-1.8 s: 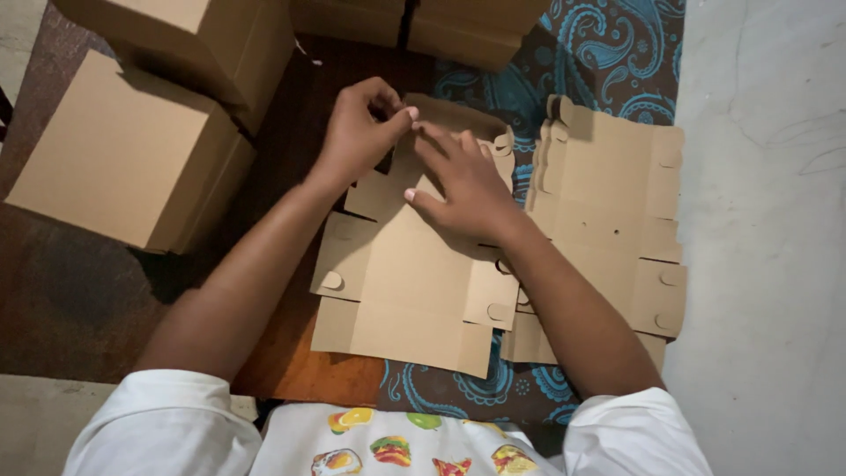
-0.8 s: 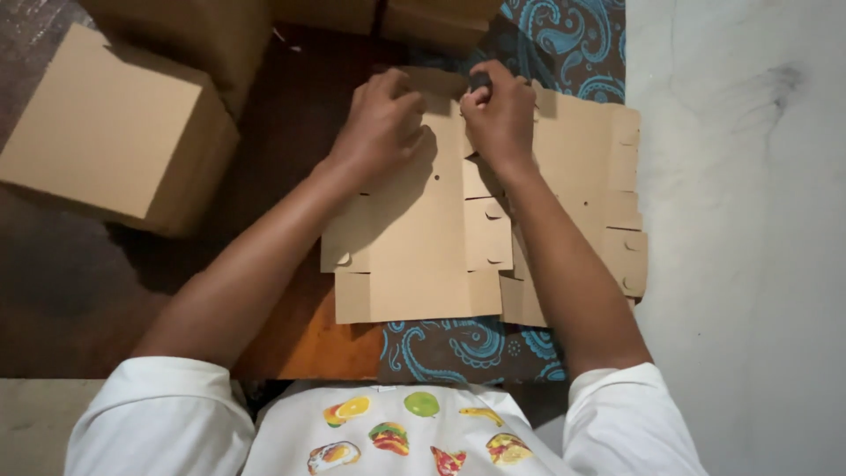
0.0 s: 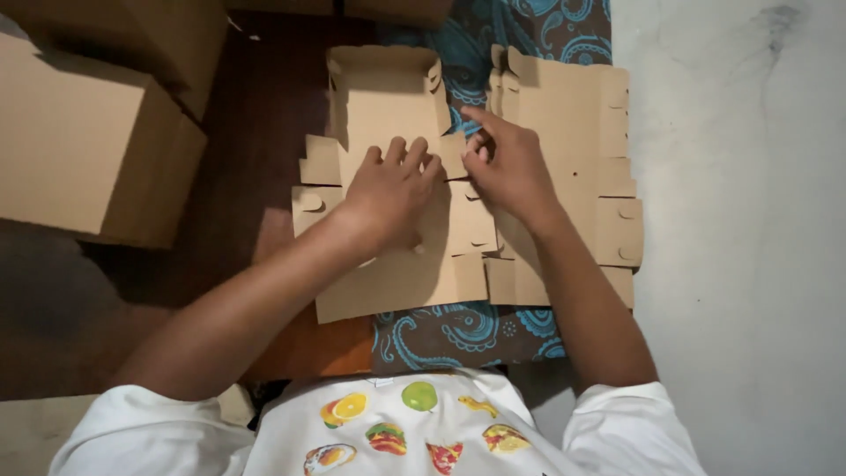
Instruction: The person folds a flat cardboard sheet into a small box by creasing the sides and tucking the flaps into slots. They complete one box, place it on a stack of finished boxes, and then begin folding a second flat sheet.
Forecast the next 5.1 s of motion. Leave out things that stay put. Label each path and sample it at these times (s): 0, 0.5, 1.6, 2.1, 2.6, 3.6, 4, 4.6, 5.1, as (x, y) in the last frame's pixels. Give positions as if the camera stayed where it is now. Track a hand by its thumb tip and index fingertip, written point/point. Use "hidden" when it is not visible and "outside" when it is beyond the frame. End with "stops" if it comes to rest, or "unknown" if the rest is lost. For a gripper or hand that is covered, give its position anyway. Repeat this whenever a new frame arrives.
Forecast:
left hand: (413, 244)/(433, 170) (414, 246)/(441, 149) (449, 216)/(464, 185) (449, 215)/(464, 183) (448, 215)/(464, 186) (458, 206)/(466, 176) (459, 210)/(461, 191) (457, 215)/(460, 200) (458, 211)/(461, 192)
right hand: (472, 152)/(462, 114) (455, 195)/(456, 165) (462, 209)/(464, 196) (485, 210)/(484, 184) (481, 206)/(493, 176) (476, 202)/(484, 161) (472, 198)/(470, 175) (456, 199)/(467, 191) (463, 194)/(473, 191)

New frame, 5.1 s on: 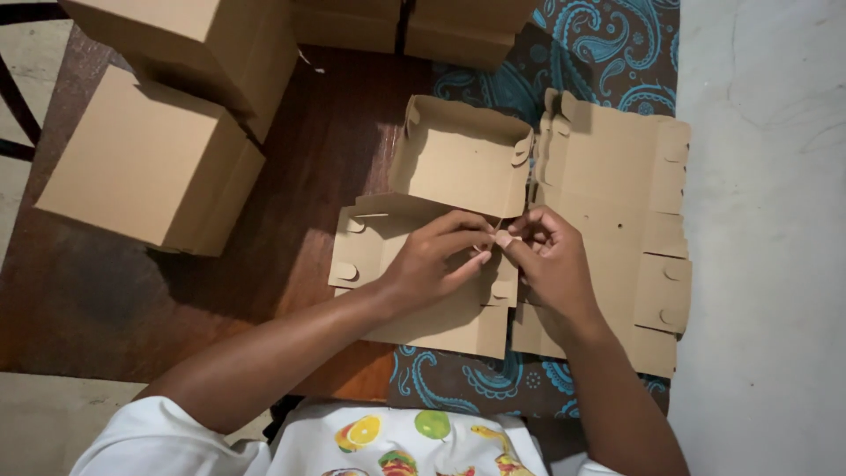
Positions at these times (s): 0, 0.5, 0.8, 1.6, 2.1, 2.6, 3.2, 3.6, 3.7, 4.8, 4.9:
brown cardboard box blank: (443, 221) (439, 219) (440, 217) (439, 214) (440, 214) (439, 211) (463, 198) stops
left hand: (491, 256)/(496, 237) (485, 254)/(496, 236) (487, 251)/(498, 232) (479, 250)/(493, 230) (479, 250)/(493, 227) (479, 252)/(493, 227) (401, 193)/(378, 177) (398, 204)/(393, 194) (393, 189)/(392, 187) (382, 217)/(360, 169) (374, 197)/(359, 181)
right hand: (499, 238)/(509, 236) (502, 241)/(503, 215) (506, 239)/(502, 222) (502, 234)/(513, 215) (502, 235)/(512, 222) (494, 235)/(503, 228) (524, 226)/(531, 203) (523, 217)/(526, 194) (521, 217)/(524, 192) (418, 257)/(403, 196) (417, 254)/(402, 194)

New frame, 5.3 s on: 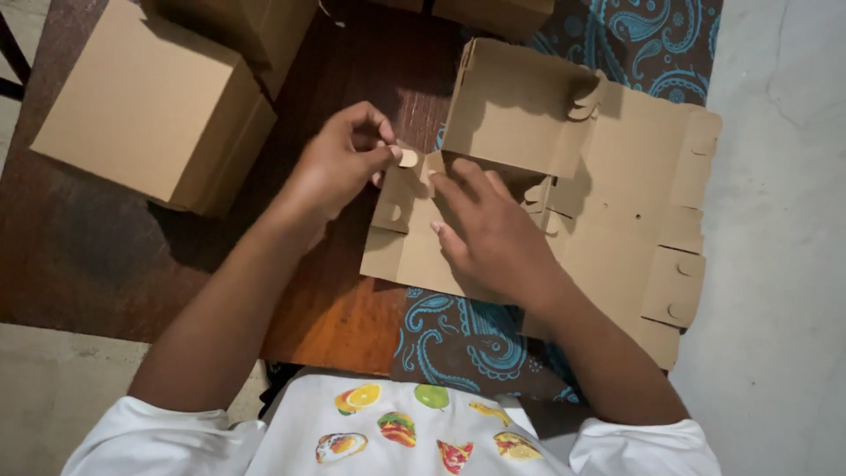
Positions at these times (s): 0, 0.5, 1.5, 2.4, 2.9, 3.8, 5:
brown cardboard box blank: (486, 176) (487, 176) (496, 175) (481, 178) (477, 168) (484, 168) (492, 150)
left hand: (395, 158)/(391, 142) (417, 166)/(405, 147) (425, 168)/(419, 148) (423, 185)/(411, 194) (425, 155)/(398, 178) (500, 302)/(515, 285) (523, 234)/(525, 219)
right hand: (436, 226)/(430, 178) (431, 216)/(431, 179) (448, 187)/(445, 158) (463, 224)/(452, 192) (533, 230)/(540, 196) (546, 226)/(529, 208) (521, 239)/(523, 209)

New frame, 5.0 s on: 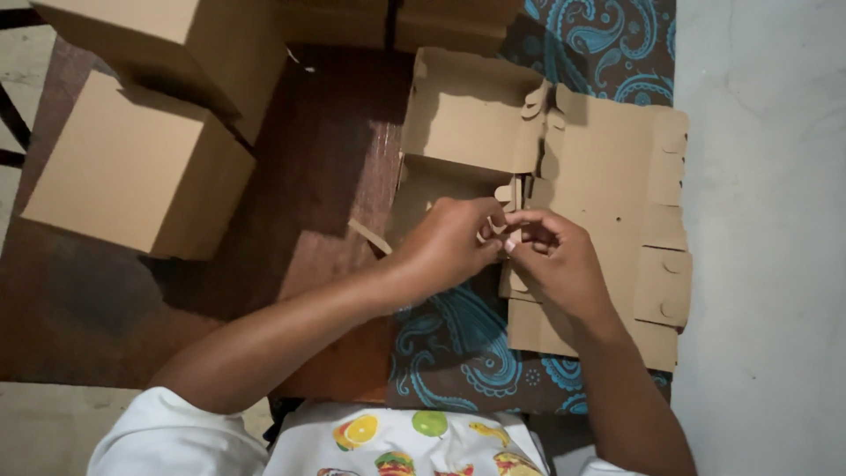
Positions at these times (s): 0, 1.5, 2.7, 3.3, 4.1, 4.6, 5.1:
brown cardboard box blank: (460, 169) (471, 162) (472, 162) (475, 162) (460, 172) (455, 174) (463, 167)
left hand: (499, 247)/(500, 232) (496, 238)/(501, 213) (491, 248)/(489, 235) (403, 238)/(376, 247) (391, 227)/(383, 232) (380, 218)/(384, 216) (389, 209)/(388, 214)
right hand: (497, 252)/(497, 223) (495, 241)/(500, 223) (498, 234)/(506, 222) (513, 236)/(506, 225) (379, 289)/(381, 260) (406, 271)/(407, 270) (404, 239)/(397, 225)

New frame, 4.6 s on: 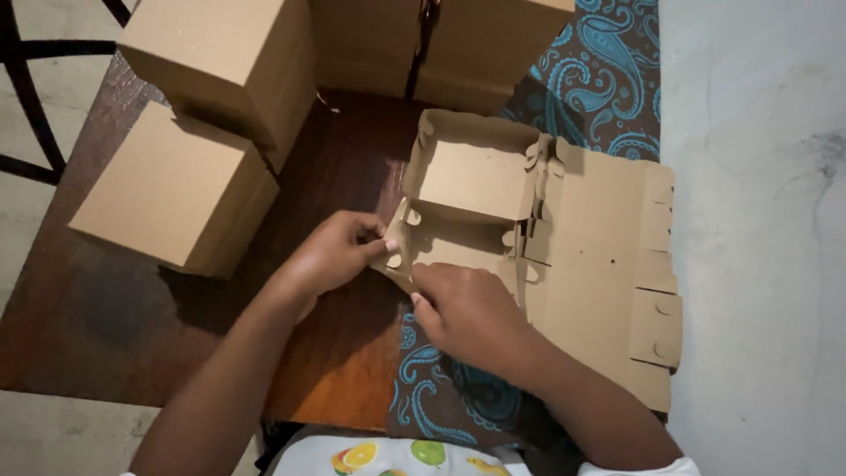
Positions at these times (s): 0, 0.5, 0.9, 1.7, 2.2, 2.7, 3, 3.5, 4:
brown cardboard box blank: (465, 212) (473, 206) (469, 200) (477, 205) (482, 209) (481, 212) (479, 212) (456, 183) (463, 182)
left hand: (392, 249)/(395, 247) (400, 241)/(399, 246) (399, 245)/(401, 233) (410, 264)/(408, 239) (409, 255)/(402, 246) (407, 265)/(402, 262) (419, 263)/(404, 274) (405, 251)/(395, 264) (394, 203)/(383, 166)
right hand: (416, 300)/(416, 299) (417, 269)/(410, 256) (428, 266)/(418, 248) (422, 269)/(410, 256) (419, 264)/(430, 237) (412, 264)/(411, 249) (416, 269)/(409, 257) (571, 167)/(583, 156) (528, 164)/(534, 125)

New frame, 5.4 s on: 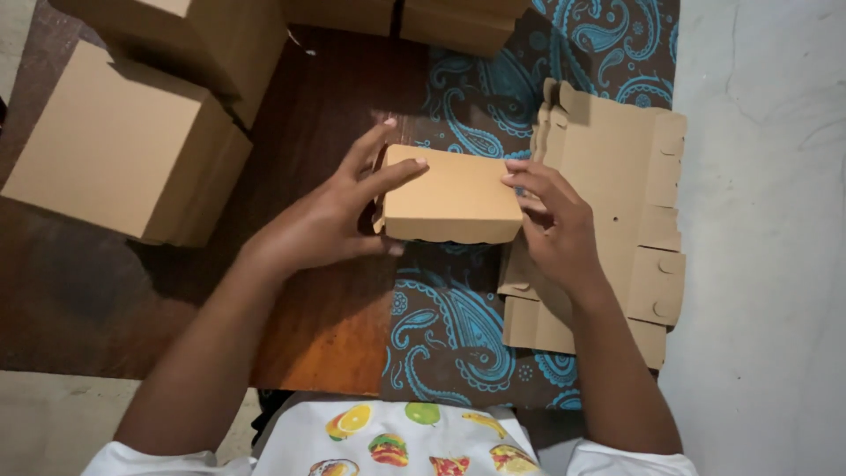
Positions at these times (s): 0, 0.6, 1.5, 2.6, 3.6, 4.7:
brown cardboard box blank: (451, 196) (446, 194) (457, 204) (445, 192) outside (81, 110)
left hand: (392, 254)/(421, 167) (397, 262)/(425, 174) (445, 249)/(426, 149) (432, 250)/(446, 181) (55, 209)/outside (172, 157)/outside
right hand: (518, 205)/(504, 178) (520, 220)/(501, 200) (488, 235)/(542, 171) (441, 250)/(493, 184) (531, 240)/(558, 199) (566, 239)/(557, 216)

